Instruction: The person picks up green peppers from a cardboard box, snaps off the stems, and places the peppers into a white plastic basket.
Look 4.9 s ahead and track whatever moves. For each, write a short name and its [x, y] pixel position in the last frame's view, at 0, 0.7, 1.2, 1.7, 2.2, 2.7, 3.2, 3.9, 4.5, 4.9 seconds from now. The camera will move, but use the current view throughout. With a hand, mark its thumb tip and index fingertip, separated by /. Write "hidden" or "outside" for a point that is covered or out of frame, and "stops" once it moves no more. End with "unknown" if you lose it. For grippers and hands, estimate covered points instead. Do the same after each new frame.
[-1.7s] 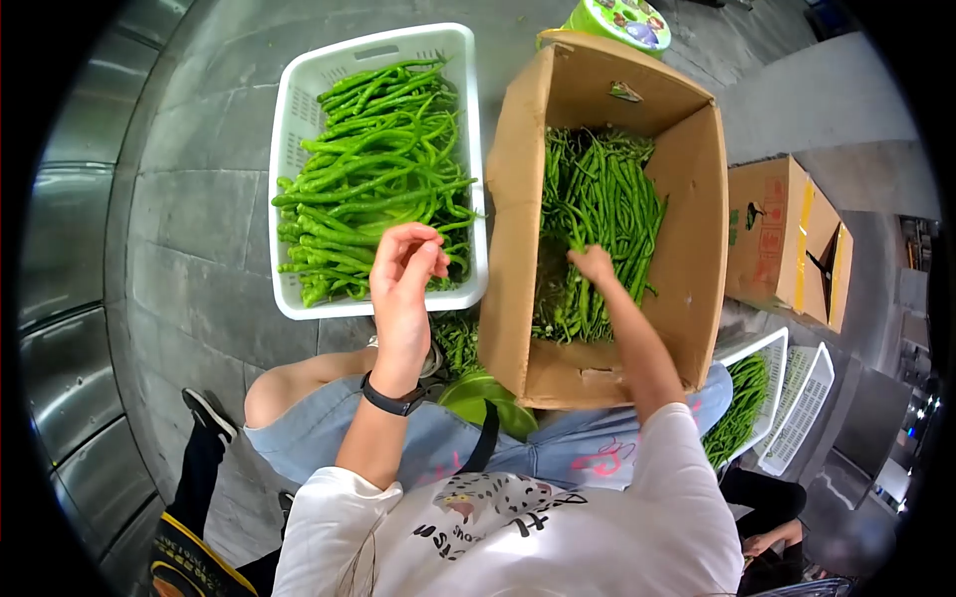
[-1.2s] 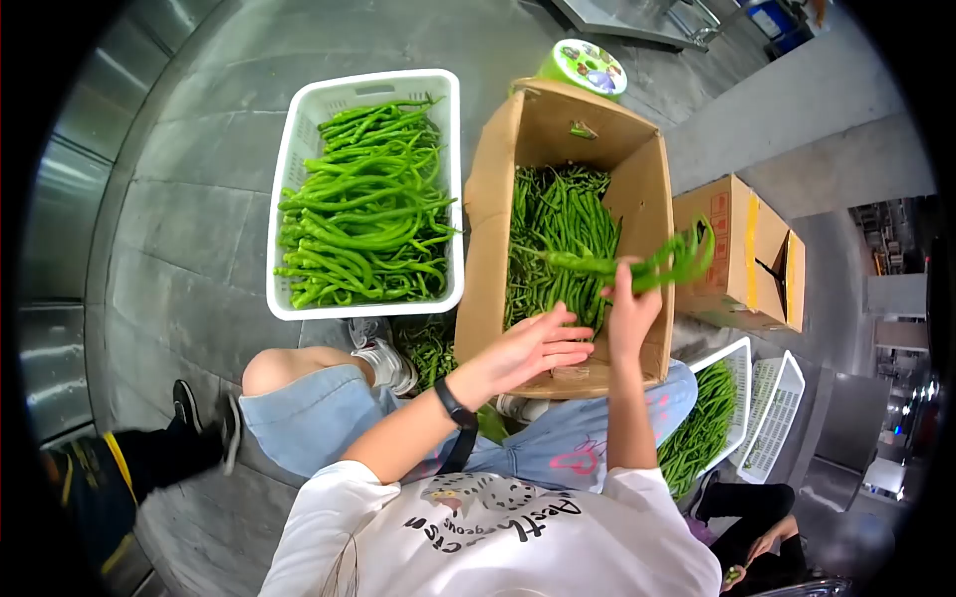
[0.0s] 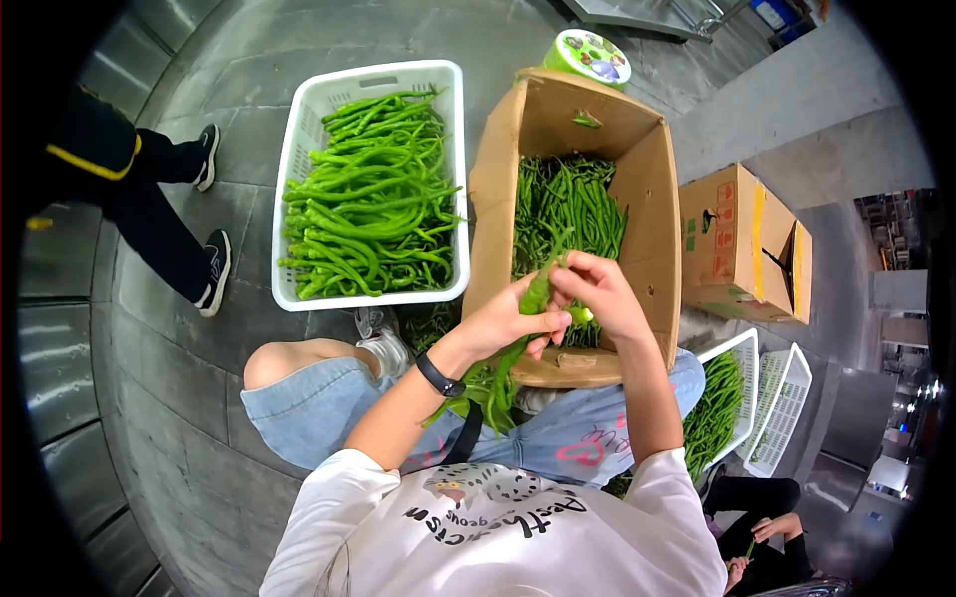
bunch of green peppers: [523, 331] [530, 332] [538, 331] [470, 268] [439, 237] [359, 142] [387, 113] hidden hidden hidden
bunch of green peppers: hidden hidden hidden hidden hidden hidden hidden hidden [606, 203] [634, 236]
left hand: [567, 314]/[571, 294] [570, 311]/[574, 308] [574, 313]/[589, 304] [450, 217]/[469, 206] [418, 205]/[432, 203] [324, 136]/[330, 142] [344, 96]/[359, 95] [403, 120]/[404, 117] [432, 206]/[438, 193] [470, 220]/[476, 213]
right hand: [559, 273]/[552, 279] [571, 274]/[559, 276] [603, 246]/[586, 270] [587, 278]/[597, 267] [559, 272]/[565, 254] [602, 271]/[598, 268] [623, 269]/[617, 270] [601, 203]/[609, 198] [598, 213]/[616, 206] [621, 227]/[635, 214]

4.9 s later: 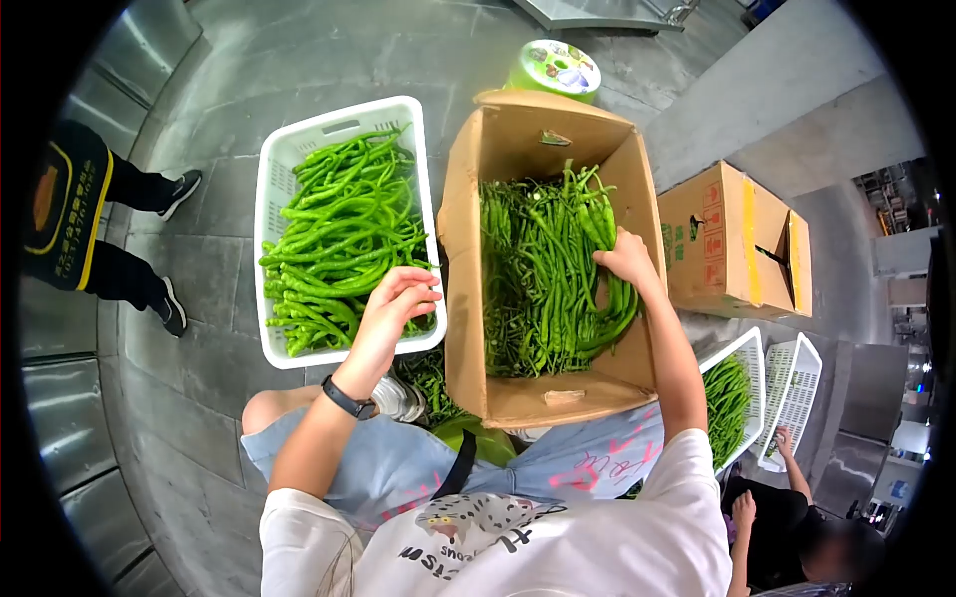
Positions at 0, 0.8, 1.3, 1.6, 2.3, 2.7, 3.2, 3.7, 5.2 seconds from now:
bunch of green peppers: [612, 261] [599, 217] [482, 301] [495, 322] [501, 339] [496, 352] [512, 359] [508, 360] [503, 341]
left hand: [423, 286]/[430, 276] [418, 289]/[424, 284] [477, 298]/[480, 278] [503, 347]/[507, 325] [513, 368]/[519, 336] [503, 389]/[519, 362] [519, 402]/[538, 362] [520, 403]/[532, 362] [511, 374]/[503, 311]
right hand: [597, 254]/[612, 237] [575, 229]/[586, 215] [484, 368]/[491, 315] [501, 302]/[507, 307] [523, 310]/[528, 324] [563, 313]/[549, 335] [545, 310]/[526, 335] [525, 334]/[523, 331] [512, 343]/[506, 356]

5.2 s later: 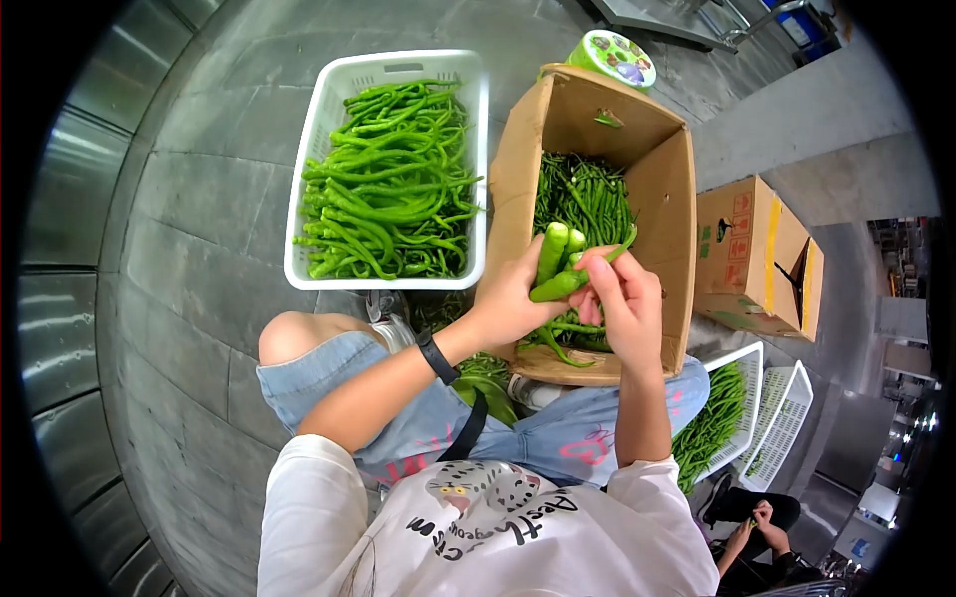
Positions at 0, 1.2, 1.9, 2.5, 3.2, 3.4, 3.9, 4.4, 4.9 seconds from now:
bunch of green peppers: [554, 281] [347, 183] [359, 184] stops
bunch of green peppers: hidden hidden hidden [615, 240] [623, 220] [560, 239] [541, 264] [544, 253] [524, 273]
left hand: [571, 302]/[573, 241] [325, 160]/[314, 163] [452, 195]/[454, 134] [482, 222]/[510, 182] [573, 281]/[569, 226] [586, 252]/[563, 218] [569, 269]/[580, 251] [578, 263]/[584, 244] [550, 299]/[566, 300]
right hand: [593, 259]/[581, 274] [635, 311]/[644, 310] [579, 249]/[597, 229] [597, 244]/[630, 213] [606, 241]/[620, 228] [530, 289]/[570, 253] [673, 216]/[650, 205] [621, 226]/[617, 235] [604, 212]/[564, 200]

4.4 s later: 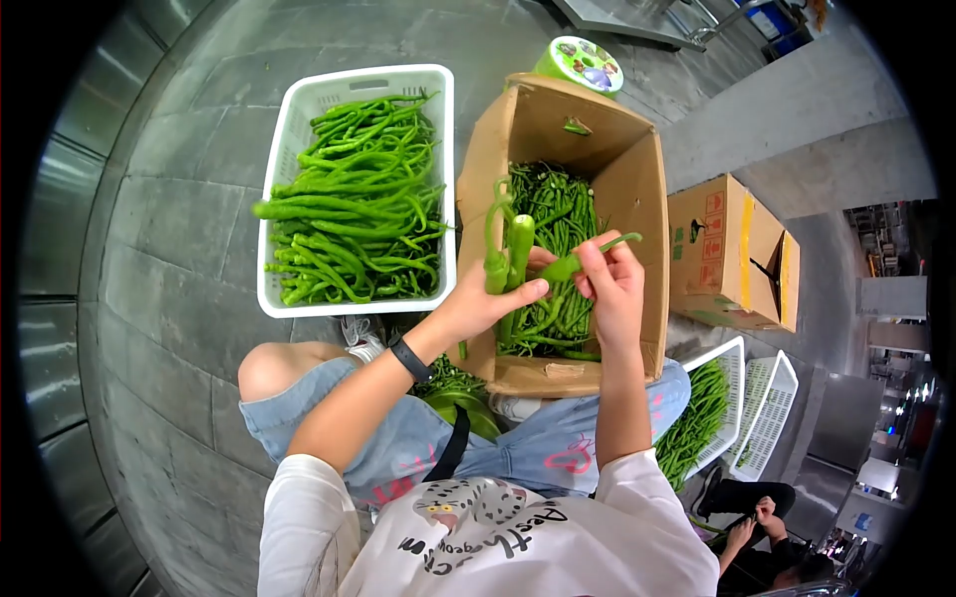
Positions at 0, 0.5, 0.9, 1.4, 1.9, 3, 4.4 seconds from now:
bunch of green peppers: [511, 276] [489, 300] [480, 289] [482, 291] [489, 291] [514, 286] [510, 356]
left hand: [546, 285]/[552, 263] [519, 324]/[536, 323] [509, 269]/[515, 259] [515, 289]/[525, 282] [527, 290]/[529, 275] [541, 300]/[544, 277] [520, 392]/[537, 376]
right hand: [589, 244]/[585, 253] [569, 233]/[528, 222] [552, 228]/[538, 253] [570, 230]/[543, 226] [514, 266]/[518, 236] [596, 212]/[583, 249] [545, 248]/[544, 292]

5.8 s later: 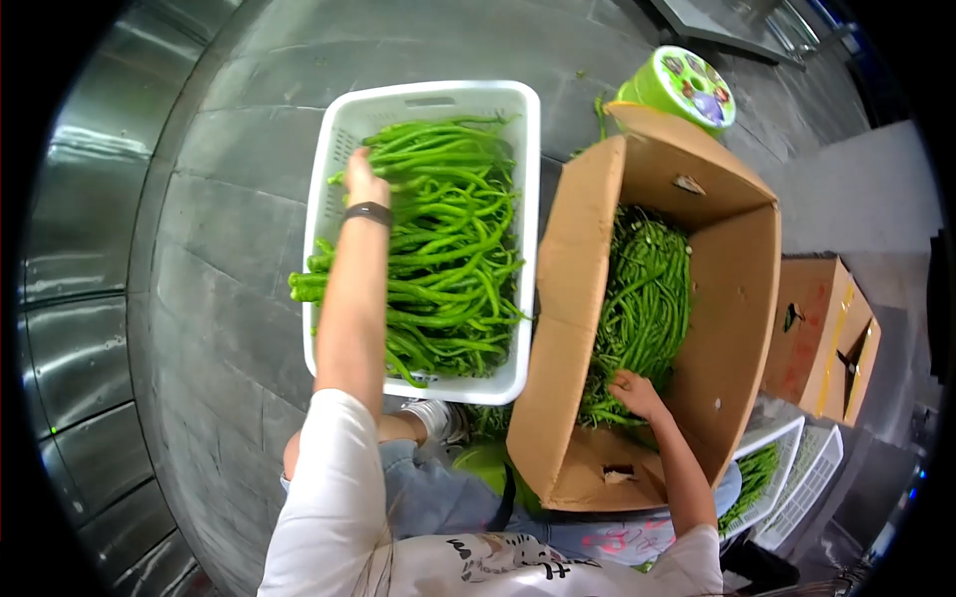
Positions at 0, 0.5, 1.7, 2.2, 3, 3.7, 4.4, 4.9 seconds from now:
bunch of green peppers: hidden [671, 315] [689, 366] [725, 485] [637, 427] [559, 476] [557, 482] [541, 475]
left hand: [364, 144]/[359, 153] [486, 366]/[489, 317] [578, 417]/[584, 406] [604, 429]/[617, 437] [666, 432]/[679, 384] [583, 489]/[598, 435] [580, 502]/[599, 454] [570, 474]/[575, 427]
right hand: [610, 388]/[617, 375] [645, 330]/[677, 315] [676, 379]/[686, 366] [692, 477]/[706, 465] [669, 467]/[676, 448] [642, 440]/[629, 433] [611, 465]/[611, 451] [602, 475]/[605, 466]

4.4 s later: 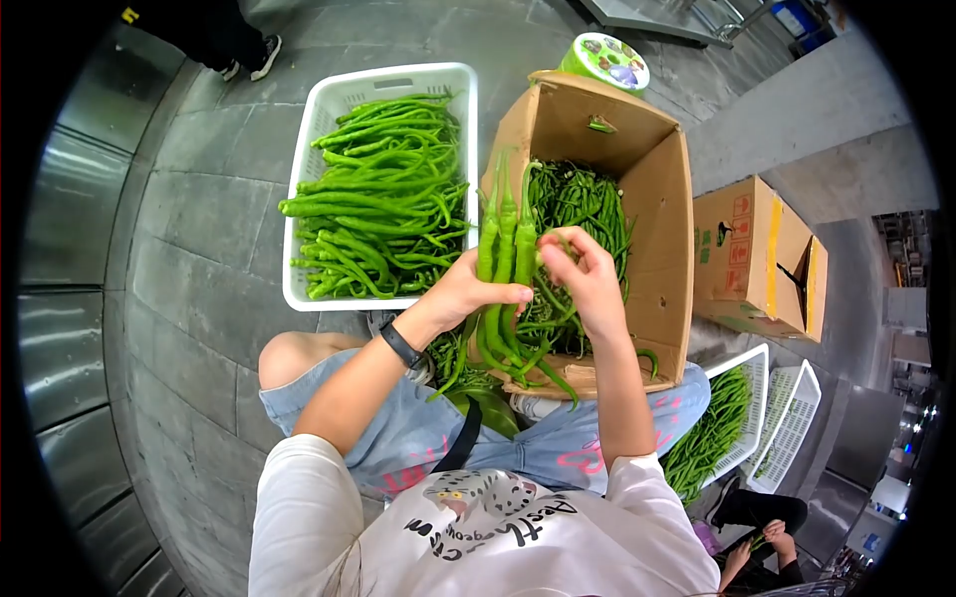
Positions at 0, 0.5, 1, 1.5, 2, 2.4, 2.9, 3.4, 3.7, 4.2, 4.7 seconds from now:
bunch of green peppers: [505, 284] [492, 289] [501, 289] [503, 292] [506, 298] [508, 298] [507, 298] [497, 304] [496, 311] [515, 306] [523, 307]
left hand: [528, 295]/[536, 261] [512, 264]/[512, 239] [528, 297]/[526, 259] [525, 298]/[528, 262] [531, 310]/[544, 269] [530, 314]/[542, 269] [523, 312]/[538, 273] [508, 326]/[542, 294] [501, 339]/[541, 307] [527, 333]/[556, 306] [528, 346]/[560, 316]
right hand: [545, 252]/[544, 248] [546, 289]/[548, 282] [542, 260]/[537, 262] [560, 257]/[548, 272] [528, 262]/[524, 265] [579, 231]/[565, 243] [598, 242]/[588, 259] [599, 257]/[581, 258] [606, 264]/[582, 258] [549, 253]/[545, 246] [568, 233]/[559, 266]

